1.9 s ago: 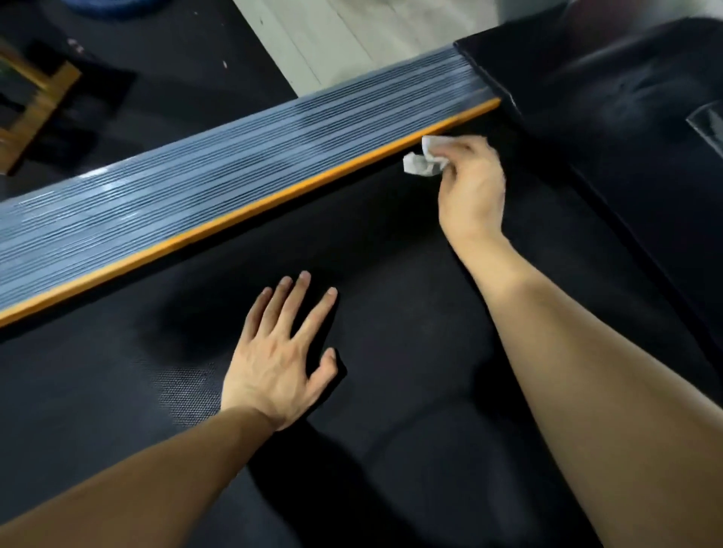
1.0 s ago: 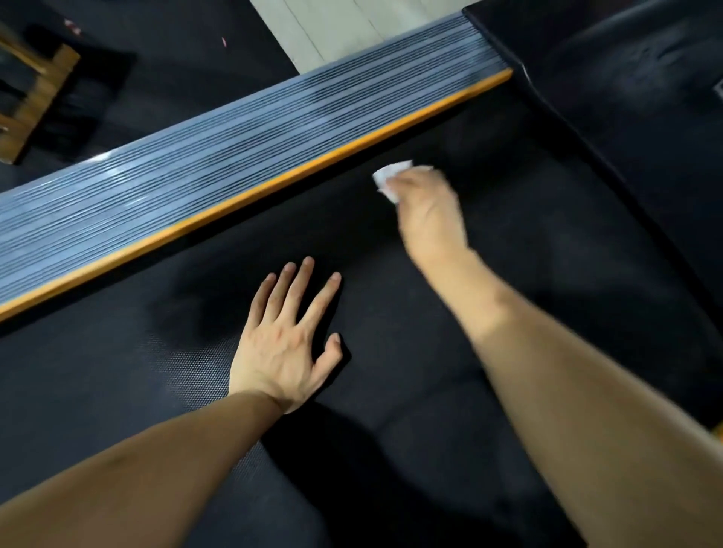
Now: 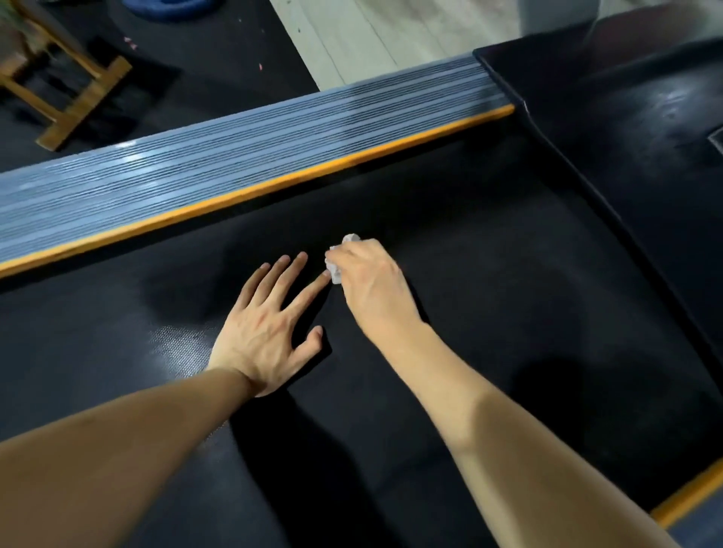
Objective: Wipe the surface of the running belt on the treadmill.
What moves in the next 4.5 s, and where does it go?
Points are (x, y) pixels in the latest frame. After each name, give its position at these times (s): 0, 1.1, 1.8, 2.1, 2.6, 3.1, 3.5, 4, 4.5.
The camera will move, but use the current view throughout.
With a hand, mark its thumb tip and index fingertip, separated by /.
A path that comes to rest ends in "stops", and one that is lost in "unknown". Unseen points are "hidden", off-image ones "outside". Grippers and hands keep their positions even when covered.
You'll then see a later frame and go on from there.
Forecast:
crumpled white wipe: (339, 259) (434, 254) (372, 323) (412, 319) (387, 362) (389, 403) (514, 379) (504, 422) (525, 469)
left hand: (318, 324)/(322, 271) (321, 416)/(313, 349) (319, 414)/(293, 342) (319, 414)/(294, 341) (319, 414)/(294, 341) (320, 414)/(294, 340) (321, 415)/(295, 340) (321, 417)/(294, 341) (322, 421)/(292, 342)
right hand: (340, 276)/(341, 279) (445, 265)/(431, 267) (386, 338)/(372, 331) (426, 339)/(414, 335) (402, 376)/(390, 378) (394, 425)/(386, 424) (514, 398)/(511, 400) (510, 437)/(503, 443) (528, 501)/(518, 485)

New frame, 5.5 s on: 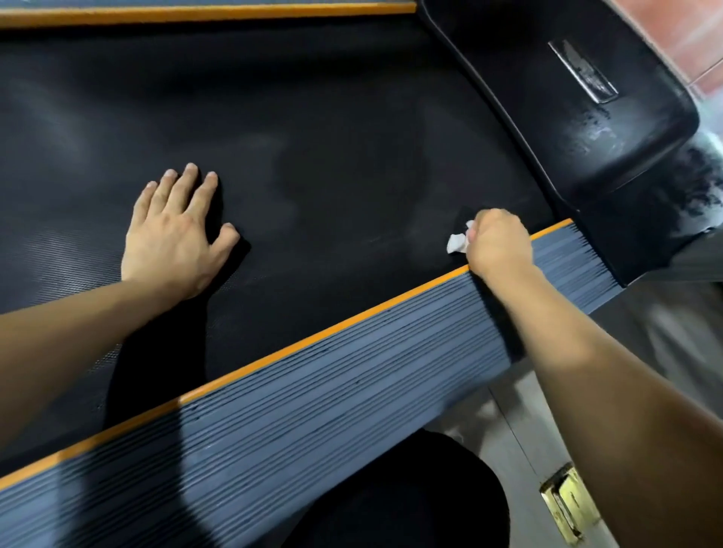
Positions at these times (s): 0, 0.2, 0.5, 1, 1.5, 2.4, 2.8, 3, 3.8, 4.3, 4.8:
crumpled white wipe: (462, 240) (391, 262) (290, 284) (247, 114) (117, 32) (245, 60) (248, 55) (242, 58) (198, 52) (195, 45) (50, 173)
left hand: (229, 222)/(205, 175) (228, 222)/(205, 176) (214, 225)/(204, 180) (77, 157)/(59, 116) (77, 156)/(53, 108) (71, 152)/(29, 108) (74, 154)/(28, 105) (75, 154)/(28, 107) (101, 202)/(27, 163) (151, 245)/(67, 214) (189, 249)/(60, 201)
right hand: (480, 233)/(480, 234) (401, 263)/(393, 254) (294, 286)/(282, 281) (262, 123)/(248, 115) (125, 50)/(123, 61) (249, 71)/(252, 76) (263, 65)/(259, 50) (265, 75)/(255, 65) (223, 73)/(212, 66) (206, 59)/(207, 60) (97, 163)/(64, 162)

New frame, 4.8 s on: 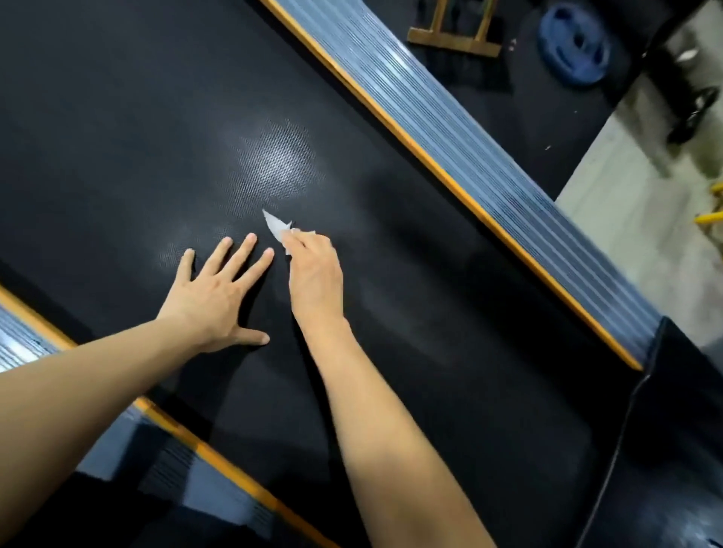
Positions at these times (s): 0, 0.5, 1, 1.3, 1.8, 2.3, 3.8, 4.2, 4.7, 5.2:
crumpled white wipe: (282, 230) (271, 280) (270, 291) (382, 259) (366, 305) (297, 359) (371, 156) (231, 255) (172, 319) (167, 345)
left hand: (277, 335)/(268, 243) (277, 336)/(268, 243) (247, 374)/(241, 267) (218, 388)/(239, 270) (217, 386)/(230, 284) (214, 385)/(222, 300) (210, 377)/(179, 282) (204, 377)/(177, 280) (143, 341)/(127, 263) (130, 331)/(104, 260)
right hand: (305, 251)/(297, 228) (279, 284)/(270, 277) (291, 296)/(282, 296) (394, 266)/(384, 265) (381, 314)/(365, 305) (307, 365)/(291, 357) (384, 164)/(383, 166) (246, 257)/(227, 252) (197, 341)/(178, 316) (193, 346)/(187, 339)

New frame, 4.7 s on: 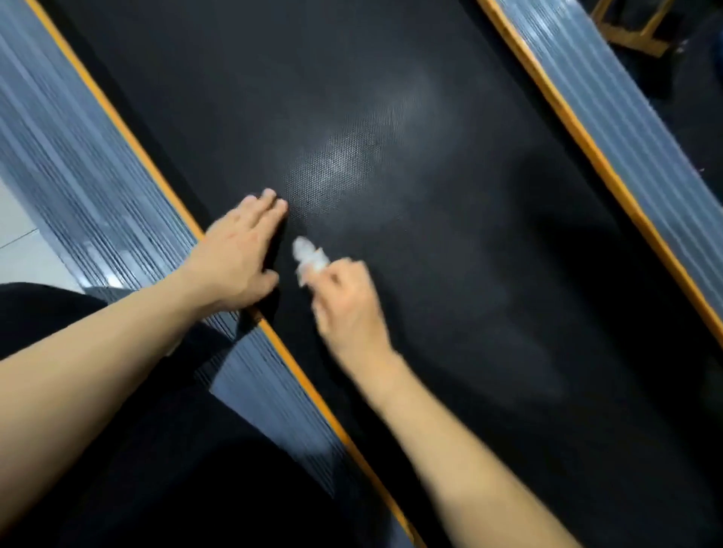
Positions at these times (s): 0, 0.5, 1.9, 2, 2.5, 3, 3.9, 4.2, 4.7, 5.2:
crumpled white wipe: (310, 260) (301, 284) (434, 133) (388, 145) (484, 95) (490, 86) (348, 126) (393, 91) (306, 137) (316, 133)
left hand: (276, 275)/(277, 198) (265, 264)/(258, 191) (296, 255)/(287, 201) (323, 276)/(321, 219) (334, 290)/(329, 230) (335, 287)/(330, 224) (304, 324)/(317, 247) (303, 310)/(320, 236) (230, 250)/(200, 198) (200, 223)/(197, 186)
right hand: (327, 287)/(314, 259) (325, 290)/(317, 283) (461, 148)/(453, 134) (408, 170)/(397, 154) (500, 112)/(494, 106) (512, 104)/(505, 97) (367, 129)/(339, 113) (415, 111)/(406, 101) (328, 157)/(315, 137) (335, 152)/(325, 142)

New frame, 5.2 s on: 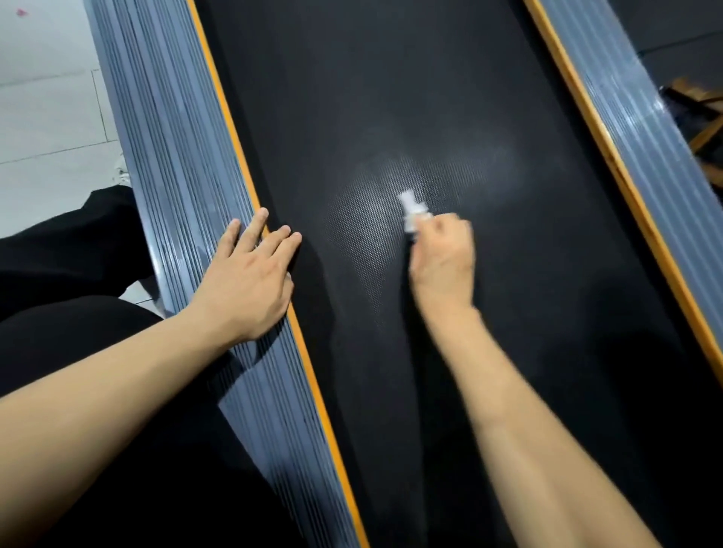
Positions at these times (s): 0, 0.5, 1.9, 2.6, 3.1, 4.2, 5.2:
crumpled white wipe: (413, 211) (539, 184) (456, 170) (507, 163) (453, 174) (383, 222) (370, 179)
left hand: (289, 270)/(292, 232) (346, 294)/(348, 251) (371, 314)/(394, 246) (358, 317)/(385, 255) (353, 318)/(394, 280) (346, 330)/(384, 293) (366, 286)/(373, 219)
right hand: (427, 233)/(420, 221) (561, 201)/(550, 188) (476, 187)/(463, 177) (526, 176)/(509, 162) (473, 190)/(450, 164) (416, 227)/(396, 222) (401, 197)/(387, 188)

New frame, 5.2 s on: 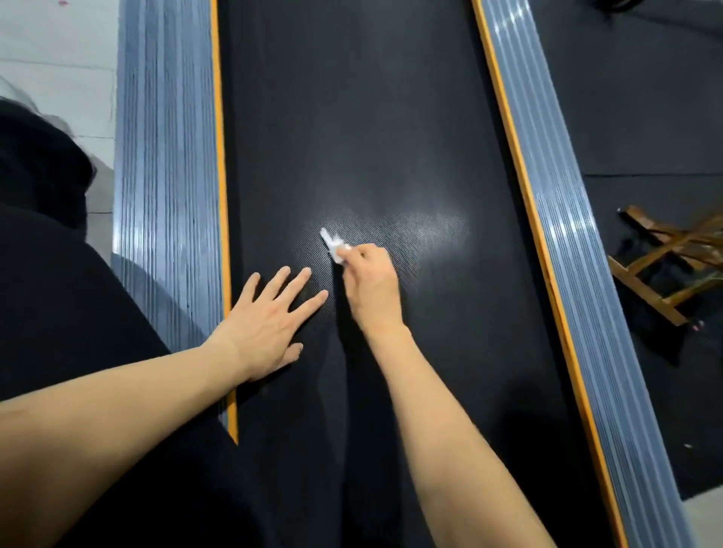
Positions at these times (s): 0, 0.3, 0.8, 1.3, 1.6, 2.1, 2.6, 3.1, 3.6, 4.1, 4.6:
crumpled white wipe: (334, 245) (492, 220) (477, 194) (342, 198) (355, 182) (402, 180) (419, 196) (479, 208) (480, 211) (503, 170) (458, 165)
left hand: (307, 341)/(326, 283) (305, 346)/(328, 275) (303, 346)/(325, 276) (304, 344)/(325, 274) (302, 343)/(323, 274) (301, 337)/(322, 275) (299, 331)/(323, 275) (312, 256)/(331, 206) (317, 234)/(346, 195) (282, 247)/(317, 204) (282, 245)/(315, 206)
right hand: (358, 267)/(347, 256) (501, 234)/(496, 228) (486, 209)/(479, 201) (366, 213)/(354, 202) (367, 205)/(363, 204) (415, 197)/(411, 196) (436, 218)/(424, 199) (486, 232)/(485, 217) (485, 233)/(490, 219) (524, 181)/(515, 180) (454, 164)/(458, 167)

